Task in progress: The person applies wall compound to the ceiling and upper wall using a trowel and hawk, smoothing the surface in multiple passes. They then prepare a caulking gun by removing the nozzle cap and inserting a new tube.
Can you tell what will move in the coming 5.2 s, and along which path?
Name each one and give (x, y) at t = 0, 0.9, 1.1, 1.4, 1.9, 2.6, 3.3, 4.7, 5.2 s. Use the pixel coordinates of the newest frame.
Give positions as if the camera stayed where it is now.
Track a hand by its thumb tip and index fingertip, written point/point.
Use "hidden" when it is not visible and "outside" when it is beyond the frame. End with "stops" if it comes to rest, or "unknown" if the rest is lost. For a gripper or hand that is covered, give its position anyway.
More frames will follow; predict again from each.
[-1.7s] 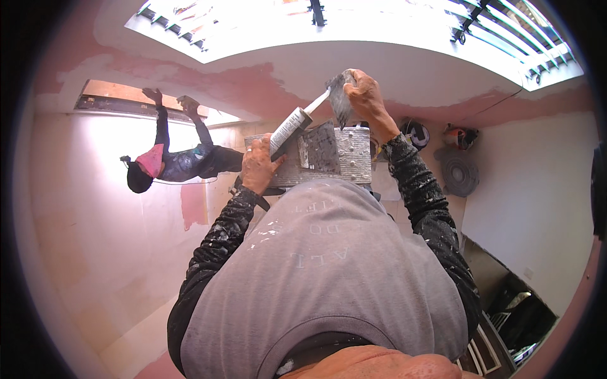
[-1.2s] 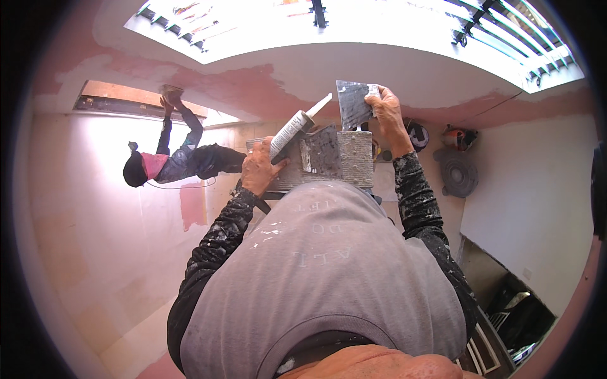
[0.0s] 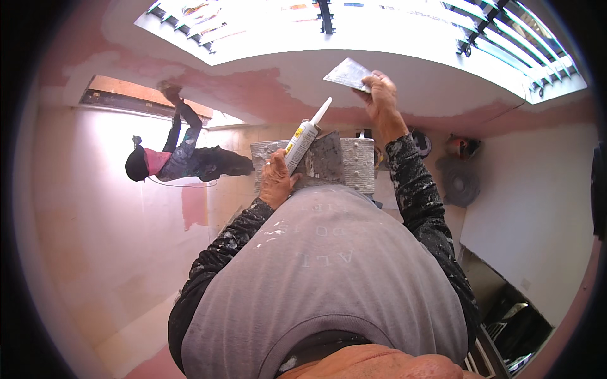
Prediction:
caulking gun with white tube: (298, 147) (267, 152) (262, 150) (248, 150) (200, 156) (215, 161) (218, 165) (236, 152) (260, 153)
dark metal scraper with crusted grip: (348, 75) (346, 87) (368, 82) (381, 126) (350, 126) (377, 152) (383, 152) (408, 125) (407, 133)
left hand: (298, 175)/(285, 152) (263, 163)/(271, 162) (263, 162)/(271, 158) (261, 161)/(274, 144) (238, 148)/(255, 130) (236, 163)/(247, 127) (240, 166)/(250, 128) (262, 153)/(262, 118) (296, 151)/(291, 125)
right hand: (364, 81)/(372, 72) (360, 84)/(351, 71) (387, 73)/(373, 62) (398, 112)/(392, 97) (374, 114)/(368, 93) (399, 141)/(401, 113) (402, 142)/(406, 114) (421, 128)/(413, 113) (421, 135)/(417, 123)

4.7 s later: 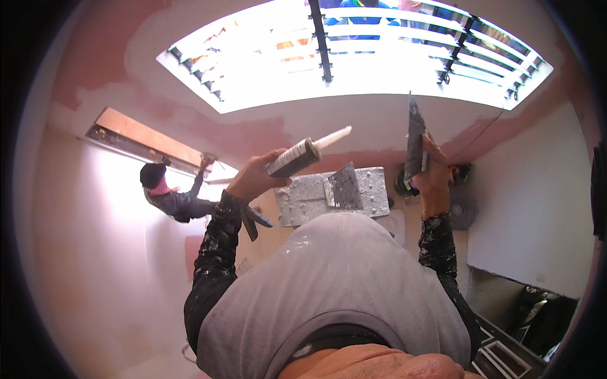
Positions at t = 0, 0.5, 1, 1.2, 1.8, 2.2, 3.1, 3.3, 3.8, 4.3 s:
caulking gun with white tube: (287, 163) (302, 170) (346, 192) (326, 195) stops
dark metal scraper with crusted grip: (414, 140) (412, 152) (413, 163) (380, 173) (368, 169) (380, 132) (412, 102) (370, 143) (411, 48) (380, 133)
gray metal scraper: (342, 188) (342, 188) (342, 188) (347, 172) (308, 124) (301, 123) (307, 113) (312, 101) (330, 133) (334, 130)
left hand: (290, 183)/(288, 152) (317, 183)/(310, 160) (349, 205)/(348, 178) (345, 177)/(339, 162) (302, 128)/(301, 122) (294, 118)/(306, 110) (314, 112)/(319, 92) (312, 103)/(329, 88) (353, 124)/(362, 134) (361, 120)/(367, 135)
right hand: (424, 140)/(417, 129) (424, 150)/(418, 142) (425, 165)/(420, 152) (395, 170)/(387, 159) (381, 167)/(375, 160) (389, 147)/(391, 134) (422, 112)/(422, 96) (392, 149)/(389, 131) (419, 54)/(428, 42) (385, 112)/(392, 105)

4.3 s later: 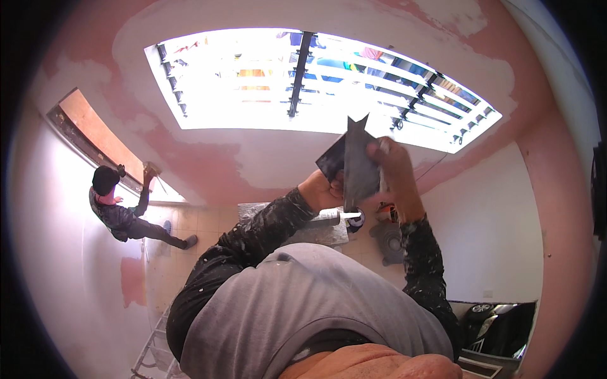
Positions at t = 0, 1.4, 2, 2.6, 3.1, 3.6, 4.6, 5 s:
dark metal scraper with crusted grip: (358, 166) (410, 136) (384, 183) (411, 173) (433, 138) (441, 119) (569, 78) (569, 88)
gray metal scraper: (334, 157) (345, 130) (338, 136) (365, 123) (409, 104) (446, 142) (301, 191) (305, 191)
left hand: (343, 154)/(348, 167) (320, 128)/(327, 116) (300, 132)/(310, 127) (324, 125)/(335, 124) (364, 124)/(372, 120) (376, 140)/(384, 130) (272, 189)/(268, 196) (273, 193)/(266, 203)
right hand: (368, 148)/(368, 144) (430, 156)/(427, 145) (397, 181)/(401, 169) (417, 195)/(412, 183) (437, 161)/(443, 151) (443, 143)/(448, 136) unknown

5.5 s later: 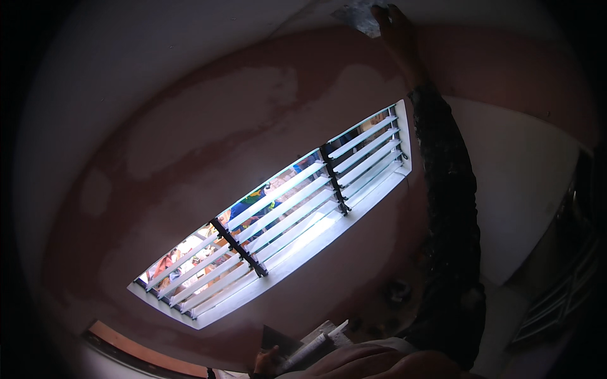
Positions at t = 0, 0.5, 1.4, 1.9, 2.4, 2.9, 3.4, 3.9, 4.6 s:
dark metal scraper with crusted grip: (358, 16) (370, 12) (383, 13) (375, 17) (321, 98) (298, 265) (281, 243) (243, 300) (264, 272)
gray metal scraper: (279, 342) (277, 341) (282, 342) (279, 341) (266, 329) (268, 287) (253, 295) (244, 278) (222, 287)
left hand: (279, 346)/(277, 357) (278, 345)/(277, 356) (280, 348)/(280, 350) (285, 356)/(283, 352) (256, 330)/(259, 321) (254, 281)/(262, 270) (255, 293)/(263, 295) (260, 295)/(266, 297) (208, 295)/(210, 283)
right hand: (374, 4)/(380, 5) (386, 3)/(392, 3) (392, 4)/(397, 4) (383, 11)/(386, 9) (337, 86)/(338, 85) (274, 247)/(281, 255) (281, 227)/(279, 234) (258, 316)/(247, 307) (279, 282)/(267, 277)

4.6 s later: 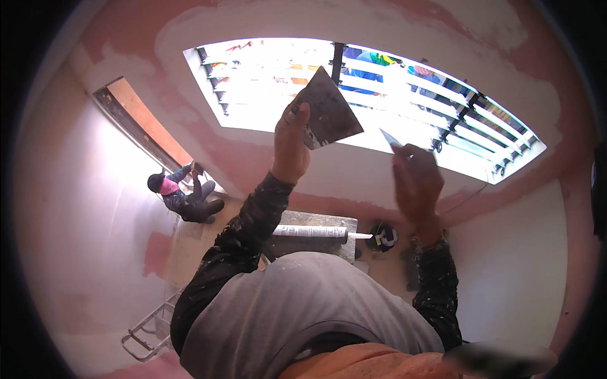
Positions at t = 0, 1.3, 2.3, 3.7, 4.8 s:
dark metal scraper with crusted grip: (392, 141) (346, 156) (371, 186) hidden hidden
gray metal scraper: (325, 112) (305, 124) (346, 157) (277, 174) (253, 174)
left hand: (305, 108)/(313, 96) (306, 122)/(315, 126) (349, 153)/(350, 158) (269, 171)/(263, 165) (246, 173)/(235, 166)
right hand: (395, 163)/(390, 149) (350, 190)/(343, 181) (382, 157)/(376, 158) unknown

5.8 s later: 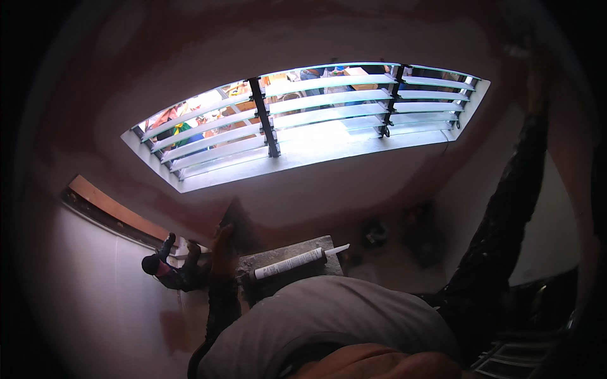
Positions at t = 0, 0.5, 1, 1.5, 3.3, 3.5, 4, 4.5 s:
dark metal scraper with crusted grip: (519, 47) (340, 195) (336, 177) (411, 58) (428, 127) (351, 170) (303, 166) (282, 235)
gray metal scraper: (237, 226) (309, 202) (284, 175) (261, 204) (251, 224) (250, 215) (235, 221) (210, 203)
left hand: (232, 232)/(232, 224) (302, 195)/(307, 188) (269, 166)/(268, 161) (248, 202)/(245, 191) (236, 228)/(242, 224) (237, 216)/(243, 210) (223, 222)/(226, 214) (200, 208)/(204, 198)
right hand: (526, 41)/(527, 39) (330, 171)/(332, 175) (343, 195)/(332, 182) (426, 73)/(427, 65) (441, 125)/(442, 119) (366, 179)/(366, 167) (318, 168)/(318, 167) (294, 230)/(296, 231)

